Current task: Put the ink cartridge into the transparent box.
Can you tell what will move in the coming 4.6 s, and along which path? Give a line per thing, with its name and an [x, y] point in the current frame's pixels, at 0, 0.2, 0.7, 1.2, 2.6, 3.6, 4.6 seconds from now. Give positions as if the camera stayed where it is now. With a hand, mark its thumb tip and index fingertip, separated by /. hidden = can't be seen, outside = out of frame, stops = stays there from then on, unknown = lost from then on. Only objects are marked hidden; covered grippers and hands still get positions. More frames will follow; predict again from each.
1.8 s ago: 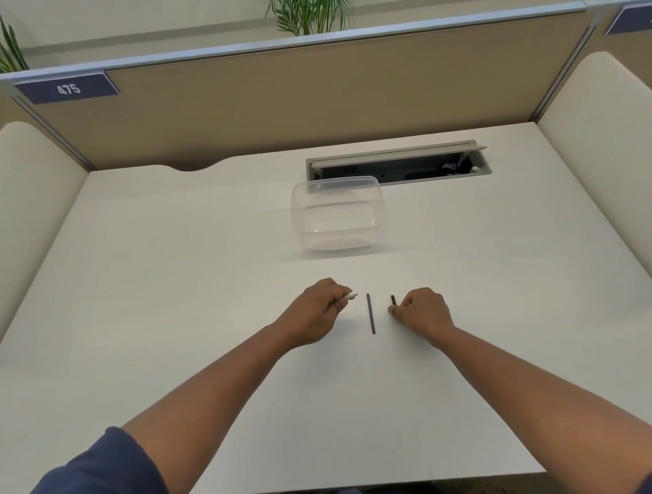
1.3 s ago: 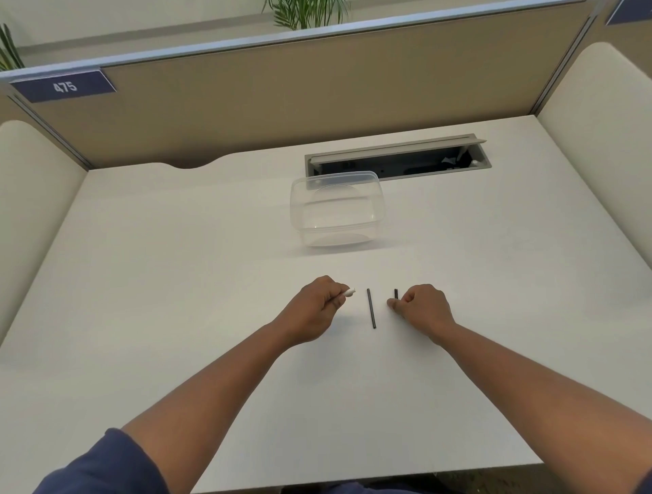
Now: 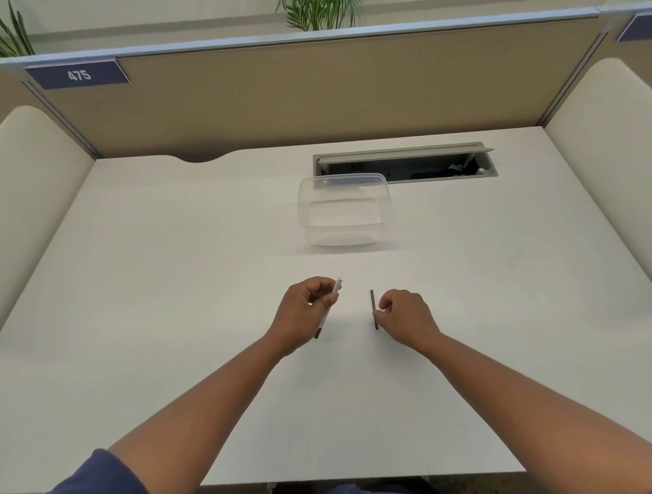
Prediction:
white pen barrel with black end: [328, 308] [323, 305] [327, 304] [328, 305] [360, 279] [356, 288] [361, 287]
left hand: [332, 295]/[339, 289] [323, 293]/[328, 286] [327, 298]/[331, 289] [329, 298]/[331, 289] [340, 308]/[335, 286] [323, 316]/[320, 284] [322, 316]/[319, 284]
right hand: [379, 312]/[383, 313] [375, 312]/[384, 318] [378, 314]/[382, 318] [380, 319]/[383, 321] [357, 281]/[358, 276] [356, 288]/[359, 288] [360, 289]/[366, 291]

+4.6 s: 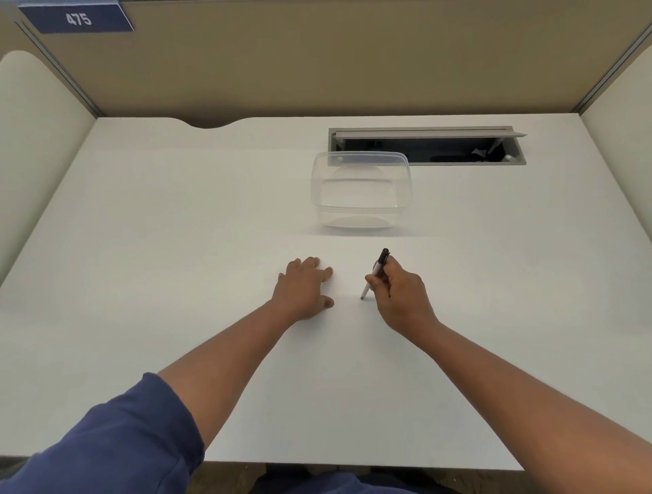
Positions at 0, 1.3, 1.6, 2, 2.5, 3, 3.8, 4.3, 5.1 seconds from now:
white pen barrel with black end: [375, 274] [329, 266] [329, 270] [352, 287] [338, 280] [345, 277] [348, 266] [348, 266] [348, 281]
thin dark ink cartridge: hidden hidden hidden hidden [381, 283] [374, 217] [354, 203] [359, 207] [359, 207]
left hand: [330, 301]/[328, 267] [347, 285]/[347, 282] [352, 285]/[344, 290] [340, 296]/[349, 280] [307, 280]/[329, 275] [320, 274]/[340, 271] [325, 264]/[344, 256] [326, 263]/[344, 257] [325, 281]/[340, 280]
right hand: [373, 276]/[379, 279] [355, 304]/[359, 301] [359, 298]/[359, 300] [371, 293]/[375, 301] [392, 282]/[391, 292] [380, 216]/[377, 221] [366, 204]/[358, 205] [362, 195]/[358, 196] [389, 295]/[394, 298]

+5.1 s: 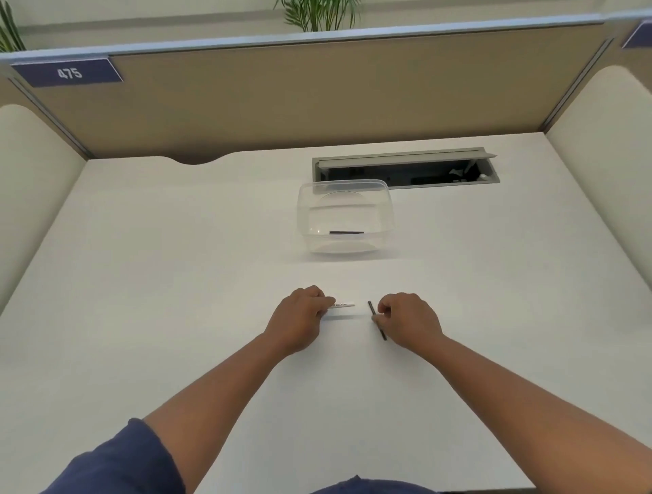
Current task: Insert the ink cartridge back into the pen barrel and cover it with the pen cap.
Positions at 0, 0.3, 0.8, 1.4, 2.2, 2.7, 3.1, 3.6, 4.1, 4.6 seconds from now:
white pen barrel with black end: [338, 306] [339, 317] [340, 319] [341, 321] [348, 322] [344, 309] [345, 302] stops
short black pen cap: [401, 308] [401, 308] [401, 308] [401, 308] hidden hidden hidden [402, 309] [393, 302] [366, 297]
left hand: [316, 308]/[330, 305] [317, 319]/[332, 316] [321, 324]/[337, 320] [321, 325]/[336, 323] [328, 323]/[343, 321] [330, 319]/[340, 313] [332, 314]/[342, 308] stops
right hand: [378, 317]/[384, 320] [382, 326]/[388, 331] [388, 340]/[390, 345] [388, 340]/[391, 345] [371, 319]/[377, 318] [371, 311]/[367, 308] [396, 310]/[398, 308] [398, 317]/[411, 324] [398, 312]/[401, 319] [378, 308]/[377, 311]

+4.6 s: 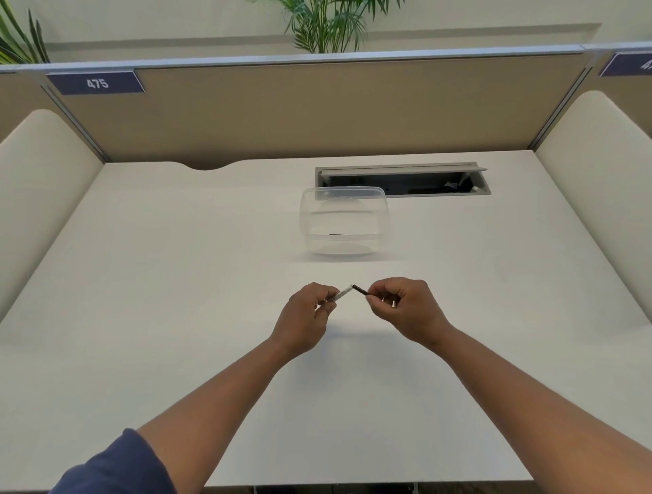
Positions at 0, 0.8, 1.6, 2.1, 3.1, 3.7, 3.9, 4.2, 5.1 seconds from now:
white pen barrel with black end: [338, 295] [339, 302] [340, 303] [348, 305] [348, 307] [353, 313] [349, 307] [351, 313] [353, 316]
short black pen cap: [361, 290] [363, 299] [364, 299] [364, 301] [363, 305] hidden hidden hidden hidden
left hand: [330, 304]/[340, 298] [322, 306]/[334, 299] [324, 308]/[336, 303] [334, 307]/[347, 304] [340, 306]/[341, 320] [345, 306]/[332, 320] [341, 305]/[338, 322] [344, 308]/[341, 325] [344, 311]/[341, 328]
right hand: [372, 301]/[370, 303] [375, 301]/[368, 301] [377, 299]/[370, 299] [371, 303]/[366, 305] [367, 309]/[363, 310] [368, 311]/[364, 324] [363, 307]/[360, 314] [365, 312]/[366, 321] [370, 319]/[365, 328]

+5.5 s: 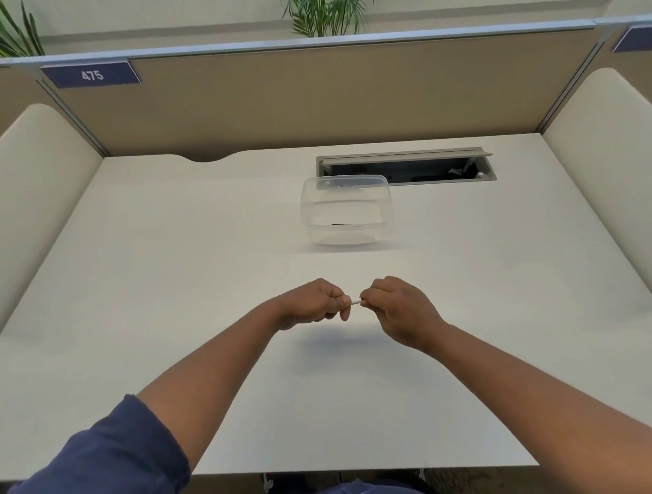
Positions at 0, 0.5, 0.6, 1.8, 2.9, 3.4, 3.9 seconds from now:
left hand: [349, 299]/[345, 320] [347, 300]/[341, 318] [346, 297]/[342, 317] [349, 294]/[343, 316] [318, 295]/[325, 294] [319, 301]/[325, 297] [318, 302]/[324, 297]
right hand: [368, 300]/[370, 306] [366, 302]/[364, 317] [367, 299]/[361, 304] [366, 297]/[362, 302] [389, 292]/[386, 291] [384, 298]/[382, 295] [383, 299]/[380, 295]

